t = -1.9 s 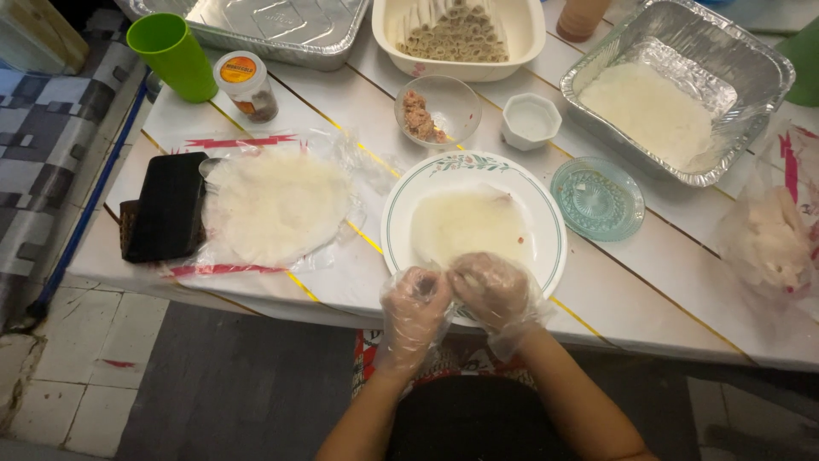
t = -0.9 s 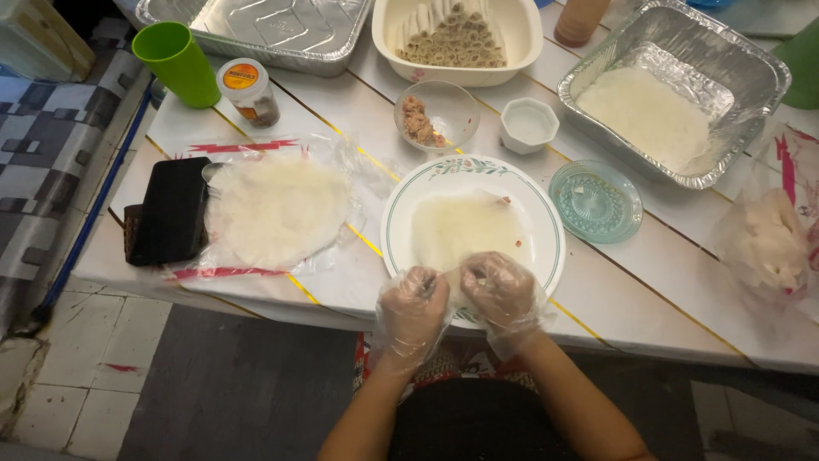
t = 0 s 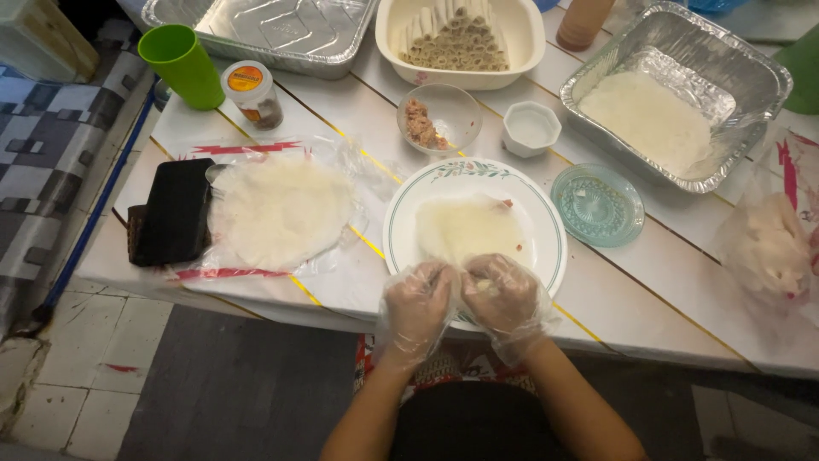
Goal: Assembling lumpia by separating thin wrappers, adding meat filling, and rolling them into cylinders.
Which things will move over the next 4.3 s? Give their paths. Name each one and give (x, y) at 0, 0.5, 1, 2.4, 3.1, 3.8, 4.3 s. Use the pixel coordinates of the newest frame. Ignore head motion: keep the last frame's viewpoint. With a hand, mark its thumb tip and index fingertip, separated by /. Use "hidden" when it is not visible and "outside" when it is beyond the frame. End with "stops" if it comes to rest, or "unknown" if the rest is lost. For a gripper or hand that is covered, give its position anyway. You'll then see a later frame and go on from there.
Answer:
left hand: (452, 274)/(447, 279) (441, 270)/(434, 273) (443, 276)/(444, 286) (443, 269)/(440, 283) (449, 264)/(439, 274) (439, 265)/(434, 276) (457, 256)/(443, 248)
right hand: (454, 270)/(465, 277) (471, 267)/(471, 266) (471, 271)/(474, 268) (464, 281)/(467, 281) (469, 268)/(466, 266) (464, 265)/(466, 269) (463, 261)/(469, 266)

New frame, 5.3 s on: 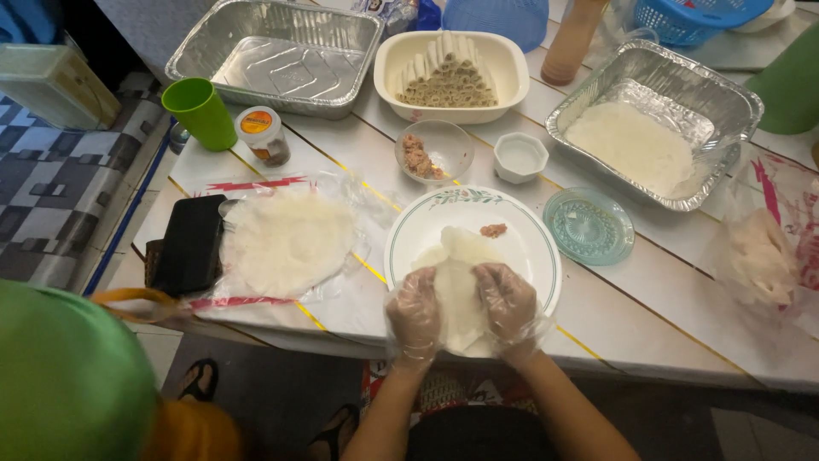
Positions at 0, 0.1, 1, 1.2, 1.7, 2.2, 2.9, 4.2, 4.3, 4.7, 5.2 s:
thin stack of lumpia wrappers: (461, 288) (462, 289) (470, 294) (474, 301) (469, 305) (470, 302) (474, 300) (477, 293) (476, 294) (488, 300) (484, 293)
left hand: (428, 274)/(433, 281) (434, 278)/(439, 283) (448, 267)/(448, 273) (469, 275)/(454, 266) (463, 269)/(448, 291) (445, 261)/(440, 283) (462, 265)/(462, 269) (433, 265)/(440, 268) (430, 263)/(435, 265) (472, 256)/(475, 254) (432, 256)/(441, 253)
right hand: (476, 272)/(473, 277) (469, 272)/(470, 271) (481, 266)/(477, 276) (475, 273)/(474, 275) (470, 283)/(474, 278) (480, 277)/(478, 281) (476, 268)/(477, 273) (512, 246)/(503, 252) (513, 244)/(504, 251) (509, 253)/(507, 251) (522, 245)/(516, 260)

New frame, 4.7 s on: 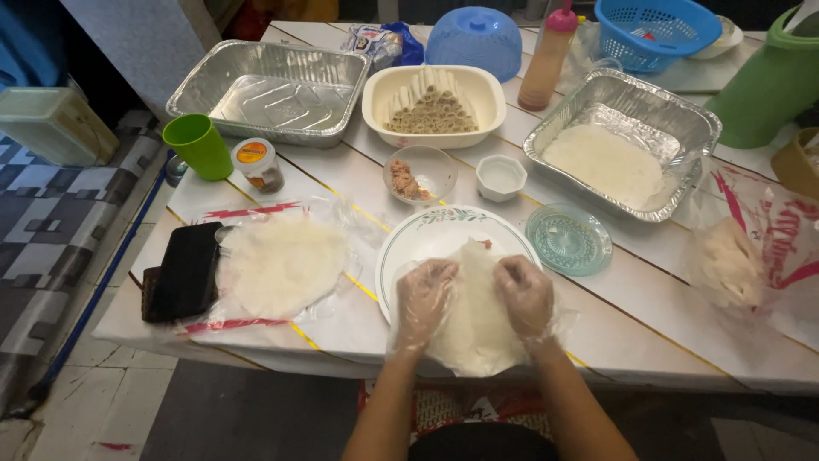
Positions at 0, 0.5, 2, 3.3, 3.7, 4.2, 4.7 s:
thin stack of lumpia wrappers: (475, 311) (471, 305) (478, 330) (474, 306) (463, 300) (455, 286) (441, 271)
left hand: (457, 269)/(460, 267) (420, 272)/(429, 269) (455, 279)/(463, 283) (442, 252)/(446, 256) (418, 253)/(423, 257) (434, 292)/(421, 281) (399, 286)/(373, 265)
right hand: (493, 265)/(491, 265) (504, 258)/(500, 273) (471, 265)/(471, 260) (502, 258)/(497, 268) (507, 254)/(503, 265) (482, 241)/(477, 229) (453, 277)/(465, 240)

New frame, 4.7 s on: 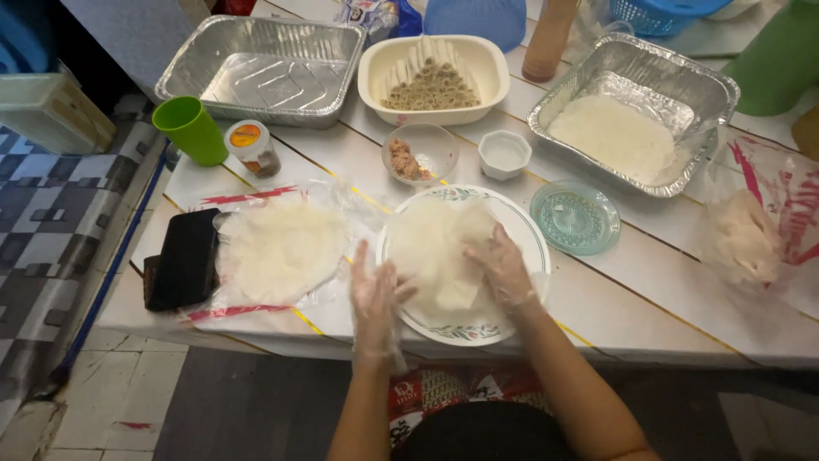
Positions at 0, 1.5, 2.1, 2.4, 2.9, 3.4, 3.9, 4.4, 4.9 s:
thin stack of lumpia wrappers: (442, 254) (450, 267) (459, 262) (458, 267) (461, 283) (469, 274) (474, 284) (447, 293) (430, 308)
single thin lumpia wrapper: hidden hidden hidden hidden (476, 278) (481, 269) (484, 279) (486, 279) (494, 282)
left hand: (398, 269)/(372, 249) (408, 259)/(409, 262) (467, 291)/(455, 301) (470, 284)/(433, 281) (439, 272)/(430, 271) (470, 292)/(452, 277) (479, 283)/(464, 285) (436, 277)/(431, 280) (412, 282)/(411, 282)
right hand: (453, 260)/(465, 221) (488, 241)/(510, 205) (486, 275)/(532, 227) (487, 270)/(530, 227) (493, 260)/(541, 209) (488, 267)/(537, 218) (500, 255)/(536, 214) (528, 236)/(559, 201) (539, 230)/(567, 193)

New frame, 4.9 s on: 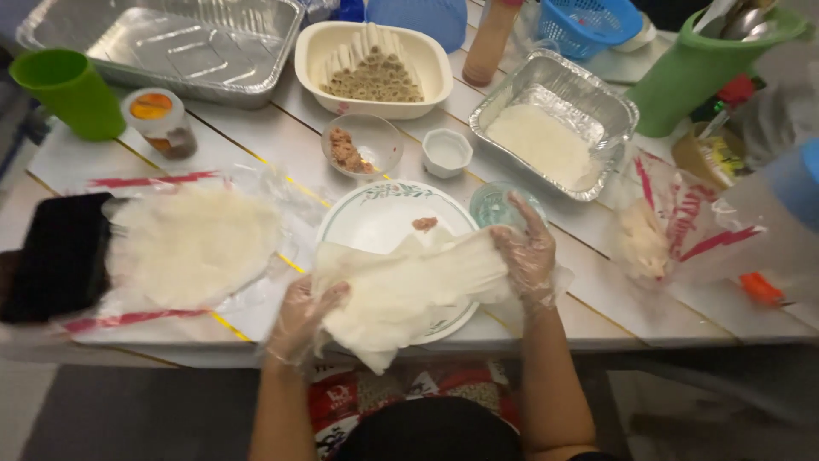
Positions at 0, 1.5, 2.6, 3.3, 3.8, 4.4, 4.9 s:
thin stack of lumpia wrappers: (377, 307) (347, 269) (423, 241) (403, 256) (388, 262) (405, 266) (400, 286)
single thin lumpia wrapper: (442, 279) (546, 143) stops
right hand: (485, 228)/(512, 194) (487, 183)/(465, 163) (429, 177)/(426, 183) (448, 243)/(436, 202) (395, 298)/(395, 254) (412, 321)/(396, 305) (435, 263)/(445, 219)

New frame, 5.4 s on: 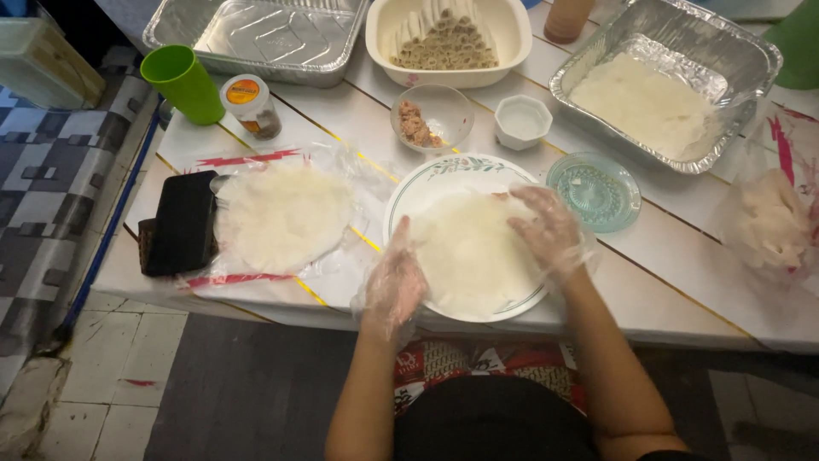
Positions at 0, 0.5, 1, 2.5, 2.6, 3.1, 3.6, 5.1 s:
thin stack of lumpia wrappers: (473, 254) (485, 243) (484, 242) (479, 144) (468, 144) (434, 163) (420, 147) (469, 164)
left hand: (407, 246)/(406, 218) (403, 253)/(428, 235) (427, 272)/(403, 235) (381, 125)/(425, 106) (375, 127)/(418, 107) (359, 133)/(407, 108) (336, 132)/(388, 112) (424, 146)/(435, 132)
right hand: (508, 221)/(512, 193) (428, 278)/(438, 266) (464, 322)/(454, 261) (522, 110)/(537, 69) (514, 144)/(521, 104) (485, 169)/(481, 135) (518, 240)/(503, 209) unknown

